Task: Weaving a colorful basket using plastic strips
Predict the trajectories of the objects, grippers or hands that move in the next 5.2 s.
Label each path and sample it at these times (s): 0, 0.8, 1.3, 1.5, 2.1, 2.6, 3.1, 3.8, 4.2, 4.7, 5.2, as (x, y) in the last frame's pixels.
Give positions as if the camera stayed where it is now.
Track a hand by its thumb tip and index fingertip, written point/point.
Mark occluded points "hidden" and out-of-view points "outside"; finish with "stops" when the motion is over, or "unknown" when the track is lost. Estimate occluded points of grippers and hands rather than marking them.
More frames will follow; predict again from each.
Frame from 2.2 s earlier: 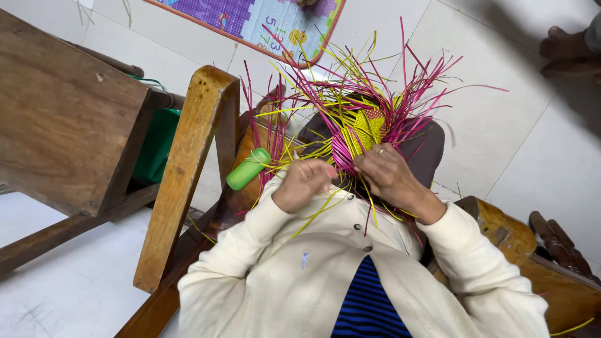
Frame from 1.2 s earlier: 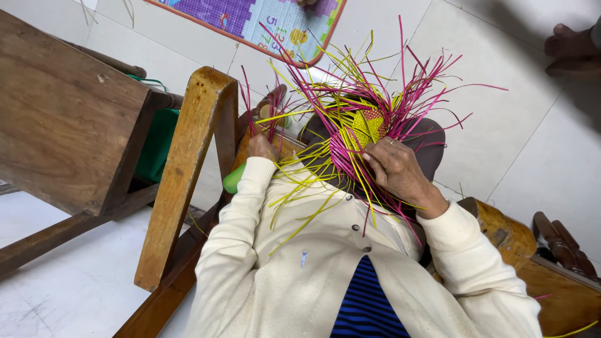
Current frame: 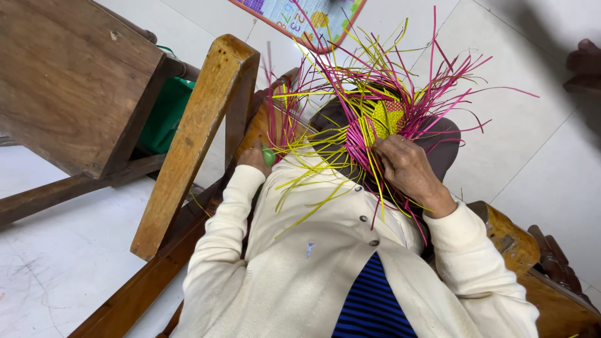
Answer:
pink and yellow woven basket: (375, 126) (376, 126) (377, 124) (378, 125) (393, 122) stops
green plastic bottle: (269, 156) (276, 145) (280, 151) (287, 149) stops
pink plastic strip: hidden hidden hidden hidden (368, 156) (420, 133) (369, 153) (398, 125) (547, 25) outside (356, 110)
left hand: (267, 166)/(261, 148) (287, 155)/(289, 139) (275, 158)/(285, 142) (263, 136)/(272, 115) (361, 160)/(368, 161) (317, 178)/(321, 181) (360, 156)/(365, 158) (298, 168)/(311, 160) (355, 132)/(356, 126) (393, 113)/(396, 115) (333, 119)/(333, 125)
right hand: (380, 154)/(373, 149) (383, 154)/(375, 150) (381, 151)/(374, 151) (378, 153)/(373, 150) (374, 156)/(374, 151) (532, 99)/(532, 97) (377, 155)/(370, 149) (507, 97)/(507, 95) (535, 79)/(535, 80) (400, 126)/(401, 123) (425, 131)/(426, 131)

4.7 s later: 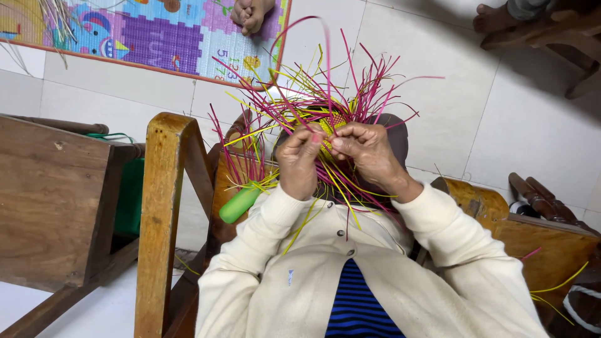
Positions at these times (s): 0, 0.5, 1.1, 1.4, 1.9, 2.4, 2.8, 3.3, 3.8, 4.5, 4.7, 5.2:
pink and yellow woven basket: (328, 136) (328, 136) (319, 142) stops
pink plastic strip: (299, 21) (284, 144) (308, 139) (310, 139) (342, 128) (374, 118) (400, 109) (395, 175) (332, 135) hidden hidden hidden
left hand: (318, 135)/(322, 136) (250, 168)/(255, 172) (299, 142)/(296, 142) (312, 133)/(312, 136) (312, 143)/(309, 144) (305, 139)/(308, 144) (306, 140)/(309, 144) (308, 139)/(305, 143) (305, 140)/(305, 142) (313, 137)/(314, 140) (305, 135)/(289, 140) (305, 138)/(305, 136)
right hand: (332, 142)/(333, 138) (358, 136)/(359, 136) (315, 146)/(321, 150) (320, 148)/(321, 151) (302, 135)/(299, 136) (325, 131)/(331, 135) (312, 162)/(317, 169) (308, 154)/(292, 148) (354, 132)/(357, 134) (321, 140)/(325, 144) stops

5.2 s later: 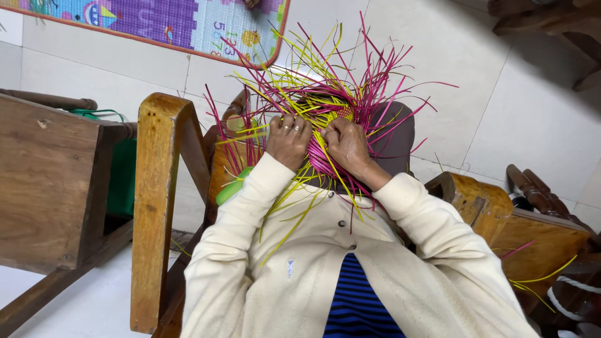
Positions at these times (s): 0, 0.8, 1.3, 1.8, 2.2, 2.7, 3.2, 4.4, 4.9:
left hand: (308, 128)/(308, 126) (315, 129)/(317, 130) (318, 132)/(321, 133) (318, 134)/(322, 131) (315, 132)/(321, 133) (314, 135)/(316, 137) (315, 133)/(318, 131) (311, 140)/(315, 141) (310, 142)/(315, 141)
right hand: (326, 130)/(330, 136) (328, 130)/(328, 139) (329, 133)/(326, 142) (329, 134)/(316, 128) (326, 142)/(320, 140) (326, 126)/(318, 128) (327, 142)/(328, 137) (318, 145)/(316, 137) (321, 142)/(309, 133)

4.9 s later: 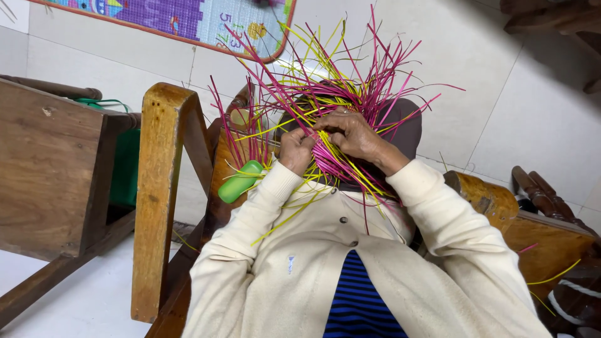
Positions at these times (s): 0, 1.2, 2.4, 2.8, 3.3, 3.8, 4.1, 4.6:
left hand: (315, 136)/(320, 135) (318, 133)/(323, 136) (306, 144)/(309, 140) (306, 146)/(310, 143) (307, 141)/(311, 140) (308, 141)/(314, 138) (316, 143)/(312, 145) (311, 139)/(315, 132)
right hand: (326, 137)/(314, 127) (316, 124)/(316, 129) (326, 141)/(315, 136) (317, 142)/(307, 134) (319, 143)/(320, 147) (316, 138)/(309, 143) (317, 134)/(309, 133) (316, 134)/(310, 130)

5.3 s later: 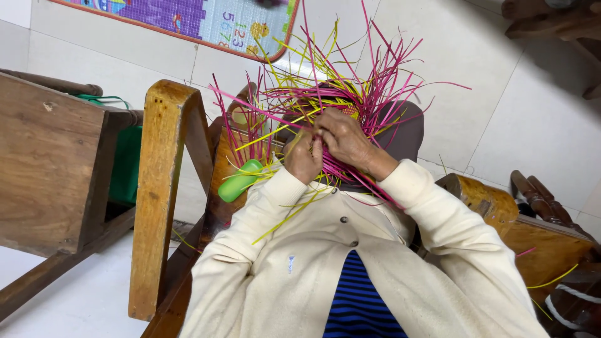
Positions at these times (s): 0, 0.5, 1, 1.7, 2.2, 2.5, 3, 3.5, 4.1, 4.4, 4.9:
pink plastic strip: hidden hidden hidden hidden hidden hidden hidden hidden hidden (268, 95) (261, 22)
left hand: (319, 138)/(316, 140) (321, 135)/(323, 137) (314, 127)/(315, 139) (309, 117)/(309, 115) (246, 34)/(252, 36) (253, 35)/(255, 22) (280, 72)/(279, 74) (286, 81)/(289, 81) (290, 88)/(293, 89) (287, 52)/(279, 56) outside
right hand: (318, 130)/(314, 129) (329, 159)/(331, 153) stops

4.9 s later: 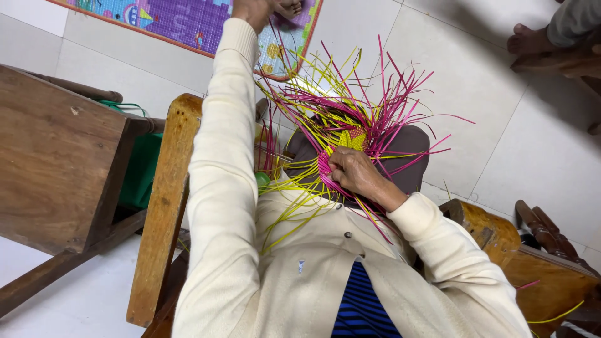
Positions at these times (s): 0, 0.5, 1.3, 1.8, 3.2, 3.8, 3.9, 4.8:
pink plastic strip: (280, 45) (309, 71) (369, 123) (418, 111) (355, 156) (419, 126) (422, 117) (383, 138)
right hand: (334, 173)/(337, 171) (343, 150)/(345, 140) (406, 114)/(404, 125) (537, 94)/(526, 103) (386, 121)/(380, 115) (540, 99)/(533, 99) (518, 101)/(513, 90) (467, 108)/(468, 106)

